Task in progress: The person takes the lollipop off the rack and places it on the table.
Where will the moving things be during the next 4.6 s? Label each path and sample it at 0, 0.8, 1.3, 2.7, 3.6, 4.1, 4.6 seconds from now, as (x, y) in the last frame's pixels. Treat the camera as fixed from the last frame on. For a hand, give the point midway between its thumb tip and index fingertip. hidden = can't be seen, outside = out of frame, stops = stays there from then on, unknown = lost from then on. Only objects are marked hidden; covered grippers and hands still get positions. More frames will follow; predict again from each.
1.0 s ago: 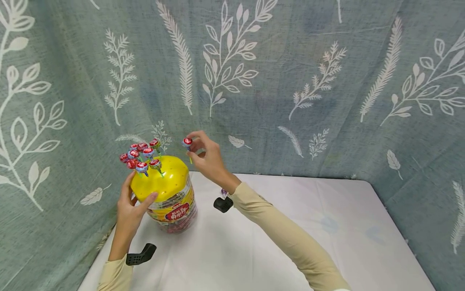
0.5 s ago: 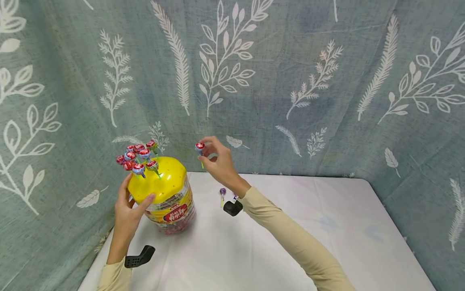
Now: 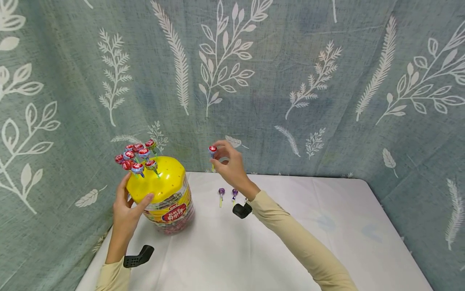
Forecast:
blue-wrapped lollipop: (213, 151) (228, 156) (239, 163) (256, 185) (259, 194) stops
right hand: (203, 153) (220, 157) (232, 165) (248, 187) (251, 195) (251, 189) (239, 178)

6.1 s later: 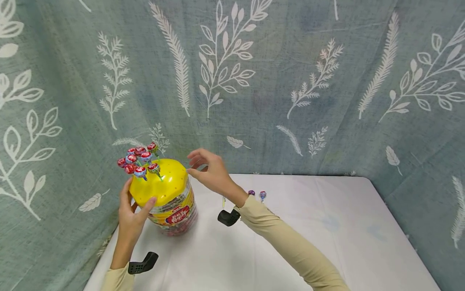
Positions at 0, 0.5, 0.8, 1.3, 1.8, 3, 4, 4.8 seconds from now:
green-wrapped lollipop: (154, 168) (154, 168) (154, 169) (155, 167) (157, 160) (189, 162) (224, 171) (248, 178)
right hand: (179, 164) (155, 170) (151, 170) (150, 168) (153, 162) (184, 166) (217, 174) (239, 182)

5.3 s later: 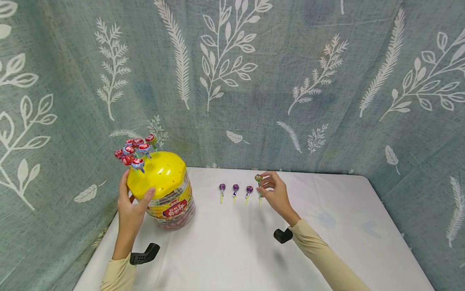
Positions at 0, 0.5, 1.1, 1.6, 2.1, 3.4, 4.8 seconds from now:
green-wrapped lollipop: (259, 179) (267, 182) (272, 186) (270, 191) (272, 192) hidden (271, 192)
right hand: (250, 182) (258, 185) (262, 188) (261, 192) (261, 192) (233, 164) (180, 145)

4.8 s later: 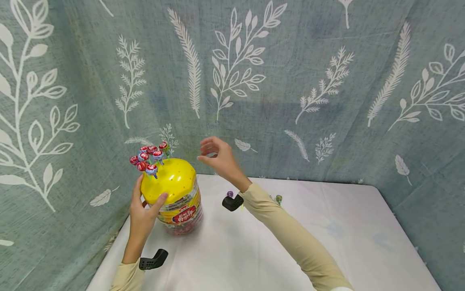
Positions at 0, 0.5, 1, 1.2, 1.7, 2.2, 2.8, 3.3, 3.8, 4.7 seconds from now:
green-wrapped lollipop: (164, 148) (164, 148) (164, 148) (164, 147) (165, 139) (174, 138) (190, 143) (207, 147) (222, 156) (250, 166)
right hand: (191, 151) (173, 146) (157, 149) (157, 148) (158, 141) (168, 140) (184, 144) (200, 149) (215, 157) (241, 167)

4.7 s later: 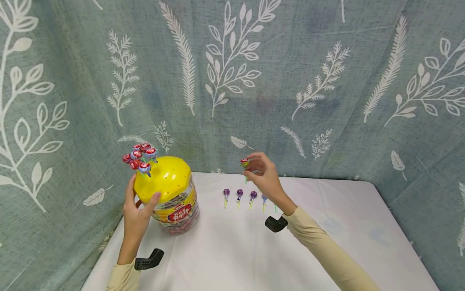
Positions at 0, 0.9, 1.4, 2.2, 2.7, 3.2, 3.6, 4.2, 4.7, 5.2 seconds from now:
green-wrapped lollipop: (245, 163) (267, 175) (278, 182) (285, 191) (286, 197) stops
right hand: (236, 164) (259, 177) (270, 184) (277, 192) (279, 198) (281, 194) (275, 186) (259, 174) (248, 168) (230, 162)

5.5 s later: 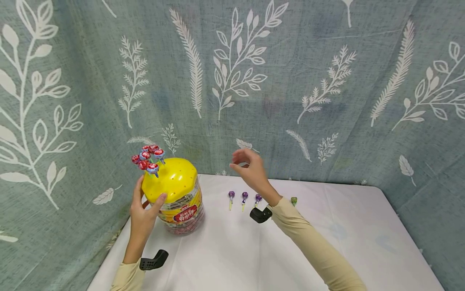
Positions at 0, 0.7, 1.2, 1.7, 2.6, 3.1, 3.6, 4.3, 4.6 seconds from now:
blue-wrapped lollipop: (159, 154) (159, 154) (159, 154) (159, 155) (190, 145) (204, 160) (213, 174) (223, 197) (226, 205)
right hand: (222, 160) (183, 154) (152, 154) (152, 152) (183, 146) (196, 161) (204, 174) (214, 198) (217, 206)

